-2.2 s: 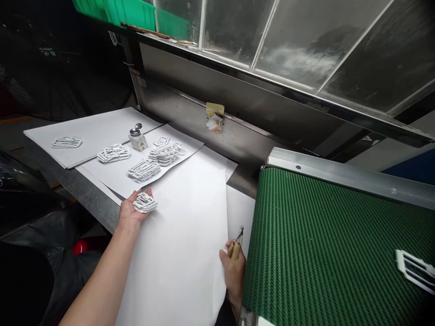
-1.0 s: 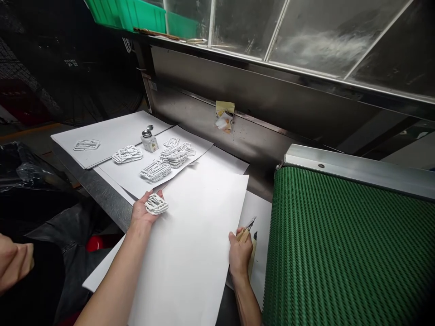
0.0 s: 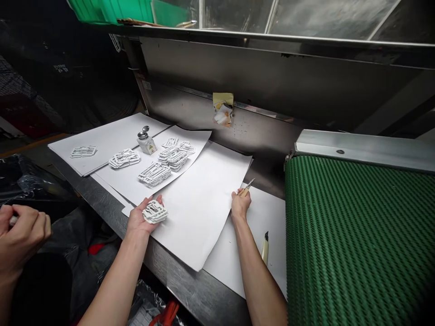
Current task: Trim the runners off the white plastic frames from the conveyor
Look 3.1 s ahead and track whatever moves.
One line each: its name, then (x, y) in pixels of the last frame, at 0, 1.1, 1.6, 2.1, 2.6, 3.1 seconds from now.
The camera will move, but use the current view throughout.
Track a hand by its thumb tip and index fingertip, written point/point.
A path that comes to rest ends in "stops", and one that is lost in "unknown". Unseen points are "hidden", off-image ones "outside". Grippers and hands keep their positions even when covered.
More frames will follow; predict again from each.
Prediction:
stack of white plastic frames: (154, 213) hidden hidden hidden (170, 305) hidden
large white paper sheet: (200, 199) (217, 200) (214, 199) (215, 195) (198, 200) (198, 200)
side cutters with beige handles: (246, 189) hidden hidden (234, 223) (234, 256) outside
left hand: (149, 201)/(152, 197) (213, 143)/(210, 143) (217, 145)/(215, 144) (218, 155)/(216, 150) (159, 259)/(175, 255) outside

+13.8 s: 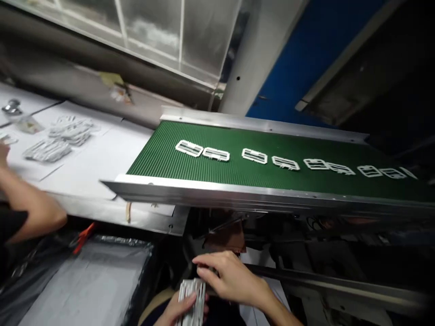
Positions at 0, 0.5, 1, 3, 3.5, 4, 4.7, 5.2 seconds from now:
stack of white plastic frames: (192, 302) (173, 320) (174, 302) hidden hidden (202, 245) (174, 264) (179, 268)
left hand: (197, 286)/(207, 292) (172, 293)/(186, 289) (171, 276)/(185, 273) unknown
right hand: (204, 268)/(192, 262) (182, 283)/(178, 288) (182, 266)/(178, 273) unknown

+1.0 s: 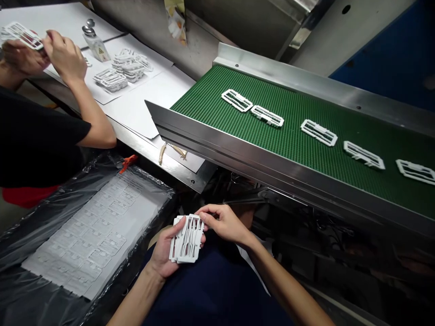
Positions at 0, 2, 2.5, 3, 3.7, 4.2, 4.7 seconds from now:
stack of white plastic frames: (186, 239) hidden hidden (222, 207) (194, 209) (197, 214) (205, 217)

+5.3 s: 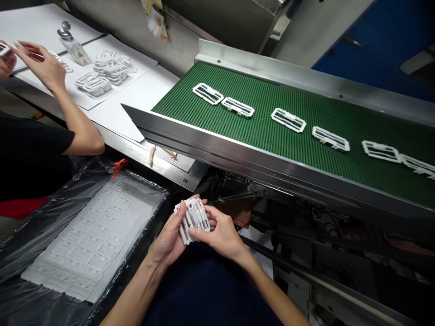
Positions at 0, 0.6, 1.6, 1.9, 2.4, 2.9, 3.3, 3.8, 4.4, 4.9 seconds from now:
stack of white plastic frames: (192, 220) (186, 222) (185, 224) (185, 223) (188, 219) (188, 220) (186, 218) (187, 219) (195, 228) (196, 231)
left hand: (186, 202)/(198, 197) (182, 204)/(195, 199) (178, 205)/(192, 199) (177, 206)/(190, 200) (188, 205)/(193, 197) (174, 199)/(196, 199) (167, 197)/(194, 195) (197, 220)/(196, 200) (208, 236)/(206, 211) (207, 237)/(207, 213)
right hand: (191, 232)/(196, 209) (201, 229)/(196, 214) (200, 232)/(197, 214) (198, 234)/(196, 213) (189, 228)/(195, 208) (197, 227)/(197, 208) (195, 229)/(198, 206) (184, 243)/(193, 208) (192, 244)/(189, 212) (195, 245)/(188, 213)

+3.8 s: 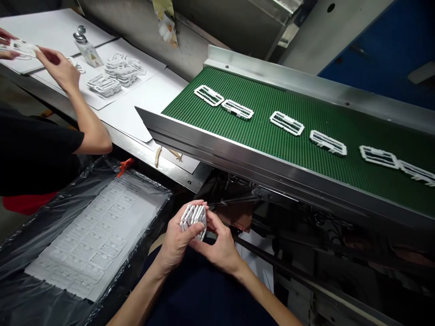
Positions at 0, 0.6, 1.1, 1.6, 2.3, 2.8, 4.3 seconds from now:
stack of white plastic frames: (194, 221) (201, 230) (202, 233) (198, 229) (193, 231) (194, 231) (195, 222)
left hand: (204, 222)/(202, 202) (214, 239)/(212, 213) (212, 239)/(213, 215) (210, 233)/(207, 210) (206, 240)/(199, 214) (207, 239)/(198, 215) (208, 228)/(204, 211)
right hand: (190, 244)/(199, 210) (198, 246)/(195, 214) (200, 247)/(194, 215) (192, 247)/(189, 221) (191, 251)/(190, 223) (188, 256)/(188, 224) (187, 255)/(190, 225)

